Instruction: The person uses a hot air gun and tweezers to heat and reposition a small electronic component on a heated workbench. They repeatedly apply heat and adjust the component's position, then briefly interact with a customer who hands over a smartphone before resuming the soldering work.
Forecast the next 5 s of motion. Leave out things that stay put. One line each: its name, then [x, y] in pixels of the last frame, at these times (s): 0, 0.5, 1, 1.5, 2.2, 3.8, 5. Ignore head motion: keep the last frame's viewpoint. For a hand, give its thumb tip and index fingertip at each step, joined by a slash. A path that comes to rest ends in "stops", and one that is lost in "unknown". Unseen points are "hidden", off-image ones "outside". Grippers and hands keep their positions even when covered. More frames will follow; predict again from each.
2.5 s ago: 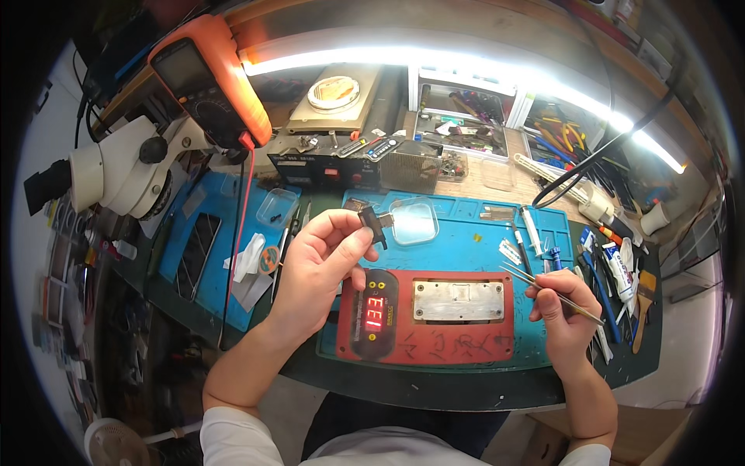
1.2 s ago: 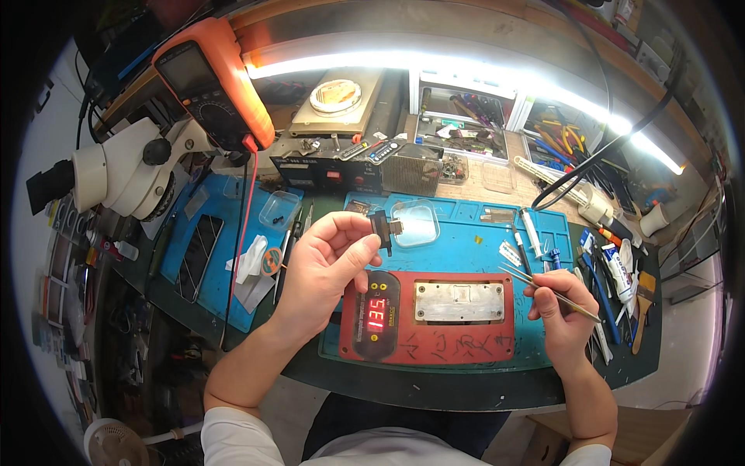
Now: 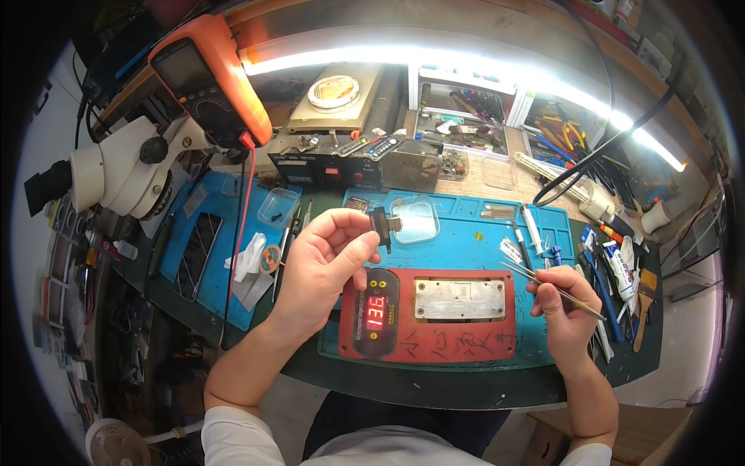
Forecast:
small black electronic component with flex connector: [382, 226] [377, 225] [364, 227] stops
metal tweezers with yellow band: [554, 291] [559, 286] [552, 281] [540, 279] [540, 274] [588, 243] [592, 240]
left hand: [370, 240]/[369, 223] [365, 241]/[364, 222] [353, 233]/[353, 220] [355, 234]/[355, 221] stops
right hand: [542, 289]/[537, 274] [545, 284]/[542, 271] [536, 270]/[540, 264] [529, 279]/[534, 270] [529, 270]/[531, 248] [568, 232]/[567, 213] [572, 232]/[576, 211]

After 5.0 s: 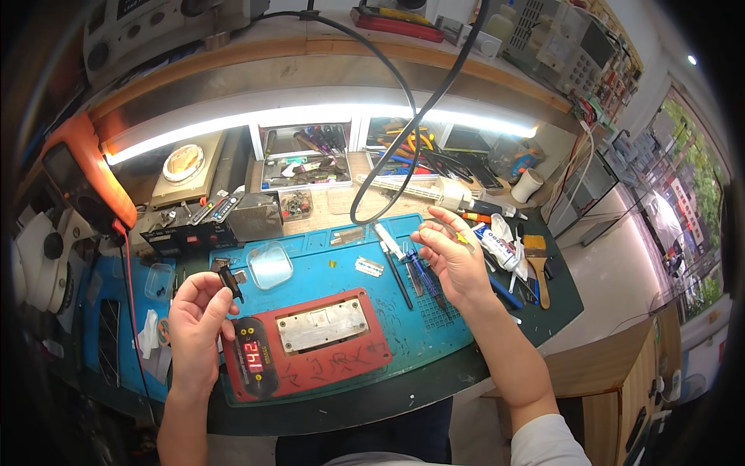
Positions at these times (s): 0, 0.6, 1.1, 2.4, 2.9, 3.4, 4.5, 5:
metal tweezers with yellow band: [452, 232] [479, 220] hidden [452, 254] stops
right hand: [426, 231]/[430, 210] [453, 216]/[461, 197] [440, 227]/[444, 207] [428, 236]/[423, 229] stops

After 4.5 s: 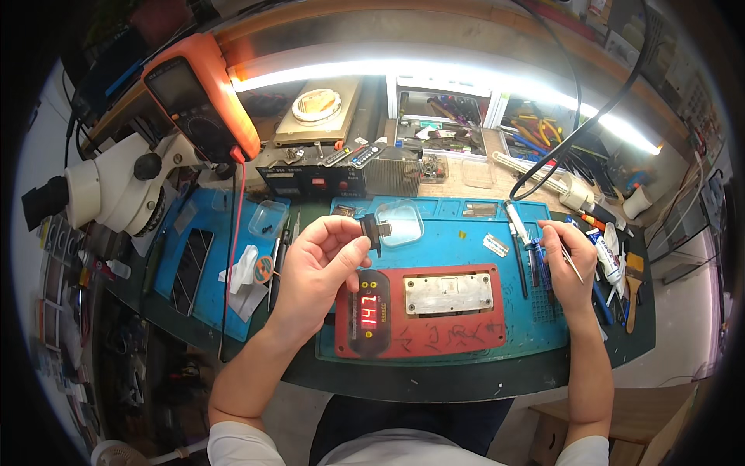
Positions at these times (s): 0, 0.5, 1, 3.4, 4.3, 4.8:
small black electronic component with flex connector: [372, 232] [373, 231] [371, 231] [358, 223] stops
left hand: [363, 244]/[361, 230] [362, 242]/[360, 228] [362, 244]/[360, 229] [345, 234]/[349, 222] stops

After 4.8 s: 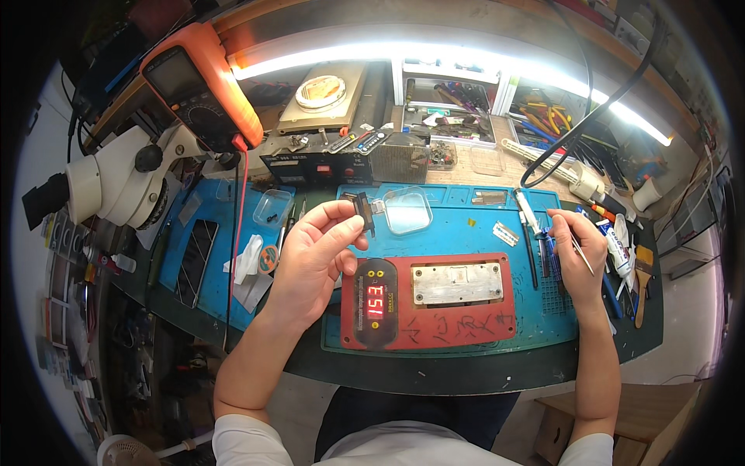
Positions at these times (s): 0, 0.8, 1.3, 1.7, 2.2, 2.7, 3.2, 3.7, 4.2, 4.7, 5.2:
small black electronic component with flex connector: [364, 212] [365, 212] [359, 215] [356, 215] [353, 217] [351, 219] [386, 244] [424, 311] [426, 307] [433, 309] [435, 308]
metal tweezers with yellow band: [576, 245] [576, 246] [553, 282] [545, 295] [610, 225] [610, 218] [608, 221] [602, 224] [599, 228] [597, 229] [588, 237]
left hand: [350, 221]/[356, 209] [355, 218]/[356, 208] [348, 221]/[350, 210] [347, 222]/[349, 212] [342, 226]/[344, 211] [339, 228]/[339, 214] [373, 256]/[372, 241] [395, 323]/[424, 320] [400, 328]/[425, 315] [407, 334]/[427, 320] [408, 333]/[430, 316]
right hand: [557, 220]/[553, 214] [556, 222]/[554, 209] [531, 284]/[532, 273] [518, 304]/[517, 295] [600, 210]/[592, 197] [597, 206]/[595, 188] [597, 209]/[594, 192] [589, 211]/[585, 193] [583, 214]/[579, 196] [580, 217]/[577, 198] [573, 229]/[571, 211]

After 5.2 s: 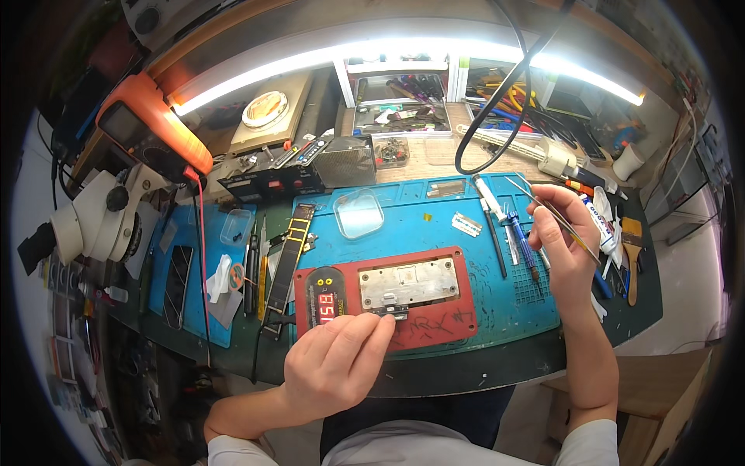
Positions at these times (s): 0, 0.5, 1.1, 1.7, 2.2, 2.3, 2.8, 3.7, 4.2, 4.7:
small black electronic component with flex connector: [390, 310] [356, 291] [355, 291] [398, 331] [401, 334] [401, 333] [393, 312] stops
metal tweezers with yellow band: [555, 217] [556, 216] [554, 217] [552, 216] [552, 217] [551, 217] [551, 218] [470, 324] [464, 326] [464, 327]
left hand: [367, 337]/[383, 319] [339, 309]/[342, 287] [337, 305]/[345, 284] [379, 349]/[392, 337] [383, 352]/[395, 344] [382, 352]/[394, 341] [370, 339]/[387, 320] [379, 343]/[390, 325] [375, 345]/[393, 324] [378, 346]/[396, 324]
right hand: [537, 210]/[534, 191] [536, 207]/[533, 188] [533, 205]/[529, 188] [535, 208]/[530, 189] [533, 207]/[530, 189] [531, 208]/[529, 189] [531, 212]/[530, 191] [443, 341]/[437, 319] stops

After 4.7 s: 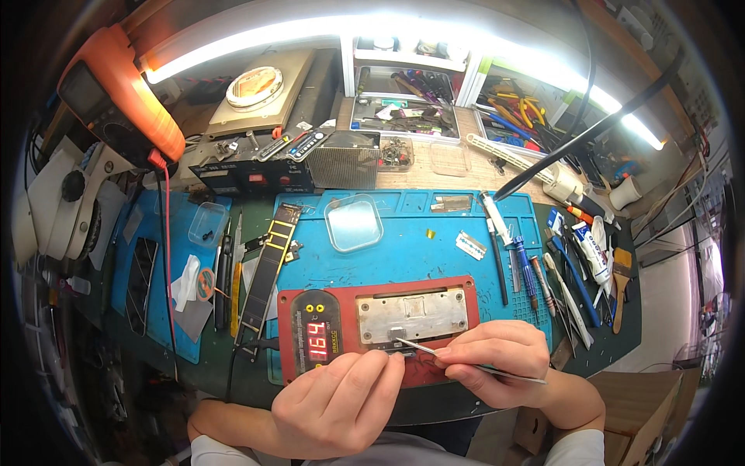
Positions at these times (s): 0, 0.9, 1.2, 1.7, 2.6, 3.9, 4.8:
left hand: [373, 378]/[397, 358] [373, 379]/[392, 360] [375, 382]/[391, 365] [372, 380]/[389, 364] [371, 381]/[388, 365] [214, 363]/[201, 351] [214, 356]/[200, 343]

